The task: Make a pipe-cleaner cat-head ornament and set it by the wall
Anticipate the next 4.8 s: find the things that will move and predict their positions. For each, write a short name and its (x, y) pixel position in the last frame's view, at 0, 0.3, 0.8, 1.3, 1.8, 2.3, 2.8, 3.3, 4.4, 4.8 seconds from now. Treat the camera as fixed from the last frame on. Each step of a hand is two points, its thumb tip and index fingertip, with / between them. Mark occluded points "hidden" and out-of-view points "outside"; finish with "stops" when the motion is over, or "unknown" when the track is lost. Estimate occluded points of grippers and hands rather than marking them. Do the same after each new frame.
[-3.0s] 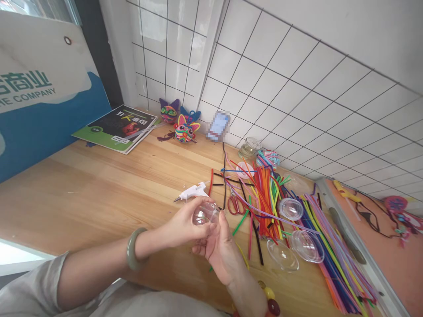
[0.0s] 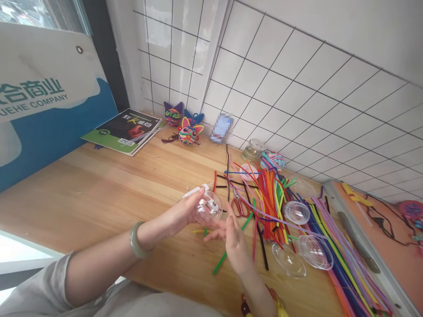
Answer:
clear plastic ball: (209, 209) (209, 219) (206, 218) (207, 215) (207, 214) (214, 212) (206, 213) (211, 213) (210, 213) (207, 210)
left hand: (206, 189)/(215, 203) (208, 192)/(215, 210) (209, 195)/(211, 208) (205, 194)/(217, 210) (206, 195)/(215, 209) (210, 207)/(217, 193) (205, 197)/(211, 197) (209, 194)/(217, 199) (206, 192)/(217, 197) (203, 191)/(217, 206)
right hand: (226, 214)/(218, 202) (194, 227)/(217, 198) (193, 222)/(213, 201) (193, 230)/(216, 196) (196, 219)/(213, 196) (198, 225)/(223, 193) (194, 215)/(212, 196) (197, 225)/(218, 193) (194, 224)/(217, 192) (197, 216)/(213, 192)

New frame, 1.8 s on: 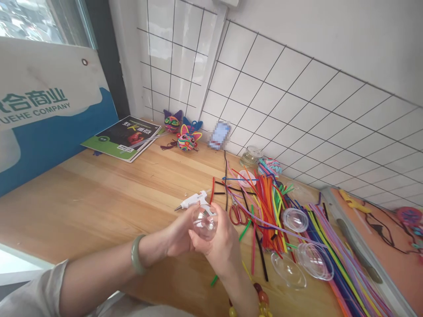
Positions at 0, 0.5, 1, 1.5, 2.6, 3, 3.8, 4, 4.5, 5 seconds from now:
left hand: (204, 202)/(213, 216) (208, 215)/(214, 200) (203, 205)/(209, 204) (206, 201)/(215, 206) (203, 199)/(215, 204) (201, 198)/(215, 213) (208, 209)/(216, 220) (211, 213)/(215, 221) (211, 212)/(213, 217) (212, 212)/(209, 218)
right hand: (193, 227)/(211, 203) (195, 234)/(220, 201) (191, 223)/(209, 203) (194, 233)/(215, 201) (191, 232)/(215, 200) (194, 224)/(210, 199) (202, 236)/(208, 206) (205, 235)/(210, 207) (203, 233)/(210, 206) (200, 232)/(209, 207)

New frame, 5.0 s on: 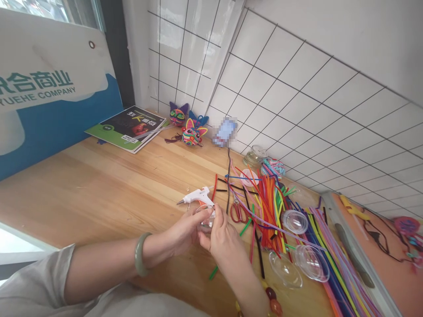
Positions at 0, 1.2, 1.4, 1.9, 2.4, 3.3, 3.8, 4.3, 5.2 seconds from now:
clear plastic ball: (207, 220) (215, 220) (213, 219) (213, 217) (213, 215) hidden hidden (209, 209) (204, 207)
clear plastic dome: (286, 269) (312, 261) (307, 260) (326, 253) (296, 220) (305, 176) (293, 173) stops
clear plastic dome: (312, 263) (313, 259) (308, 259) (328, 253) (296, 220) (305, 176) (293, 173) (291, 170) (291, 170)
small clear plastic dome: (295, 222) (295, 222) (295, 222) (295, 222) (295, 217) (305, 176) (293, 172) (291, 170) (291, 170)
left hand: (216, 209)/(213, 215) (215, 210)/(218, 213) (212, 208)/(218, 213) (214, 205)/(216, 209) (215, 203)/(215, 206) unknown
right hand: (202, 227)/(212, 204) (316, 281)/(318, 268) (300, 261)/(320, 255) (319, 247)/(342, 248) (287, 216)/(314, 216) (308, 169)/(309, 169) (295, 165)/(299, 167) (307, 178)/(310, 174) (199, 212)/(208, 190)

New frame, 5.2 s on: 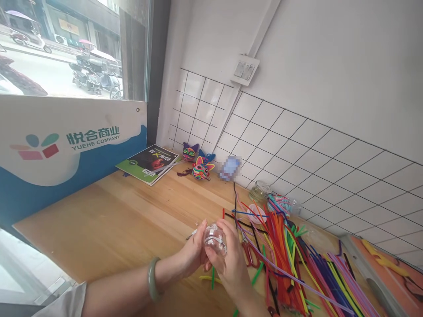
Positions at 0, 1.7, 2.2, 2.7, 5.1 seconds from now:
clear plastic ball: (215, 241) (220, 282) (239, 287) (229, 305) (218, 210)
left hand: (209, 219)/(222, 242) (222, 245)/(231, 272) (218, 239)/(234, 249) (160, 180)/(173, 181) (192, 138)/(205, 147)
right hand: (211, 246)/(218, 224) (228, 306)/(218, 273) (235, 286)/(233, 263) outside/(226, 279) (252, 239)/(248, 219)

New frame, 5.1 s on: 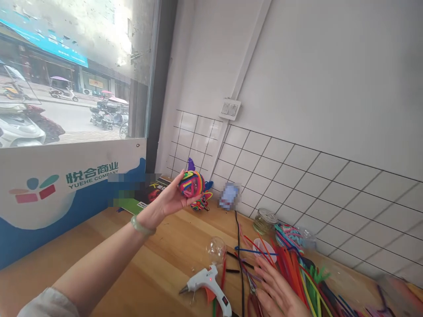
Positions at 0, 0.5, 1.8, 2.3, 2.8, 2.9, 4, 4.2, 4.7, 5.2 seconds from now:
purple-eared pipe-cleaner cat head: (191, 183) (236, 246) (231, 252) (229, 246) (226, 243) (225, 240) (228, 247) (233, 246) (234, 243) (233, 242)
left hand: (185, 171)/(198, 179) (231, 228)/(247, 244) (233, 239)/(241, 247) (231, 237)/(239, 240) (226, 230)/(235, 238) (224, 228)/(233, 234) (233, 238)/(239, 240) (226, 230)/(242, 244) (230, 233)/(239, 238) (233, 237)/(237, 236)
right hand: (257, 291)/(252, 262) (239, 254)/(248, 231) (249, 247)/(241, 236) (250, 258)/(242, 248) (253, 258)/(248, 258) (263, 265)/(260, 272) (243, 255)/(239, 250) (250, 252)/(245, 252) (278, 256)/(265, 261) (247, 252)/(242, 247)

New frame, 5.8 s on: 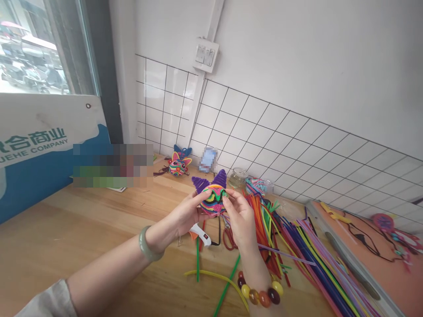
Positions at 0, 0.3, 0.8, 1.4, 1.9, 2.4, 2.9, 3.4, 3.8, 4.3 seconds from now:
purple-eared pipe-cleaner cat head: (213, 197) (214, 199) (215, 198) (215, 197) (213, 198) (213, 196) (209, 190) (198, 182) (205, 189) hidden
left hand: (212, 192)/(215, 190) (212, 191)/(218, 191) (217, 200)/(220, 192) (218, 200)/(219, 193) (219, 199)/(218, 192) (216, 196)/(215, 190) (211, 189)/(211, 187) (201, 178)/(201, 180) (210, 188)/(212, 188) unknown
right hand: (224, 197)/(224, 191) (227, 199)/(226, 192) (226, 203)/(227, 194) (224, 203)/(226, 196) (220, 201)/(223, 194) (225, 206)/(221, 202) (245, 215)/(237, 217) (217, 279)/(214, 273) (217, 196)/(213, 196) (202, 217)/(205, 204)

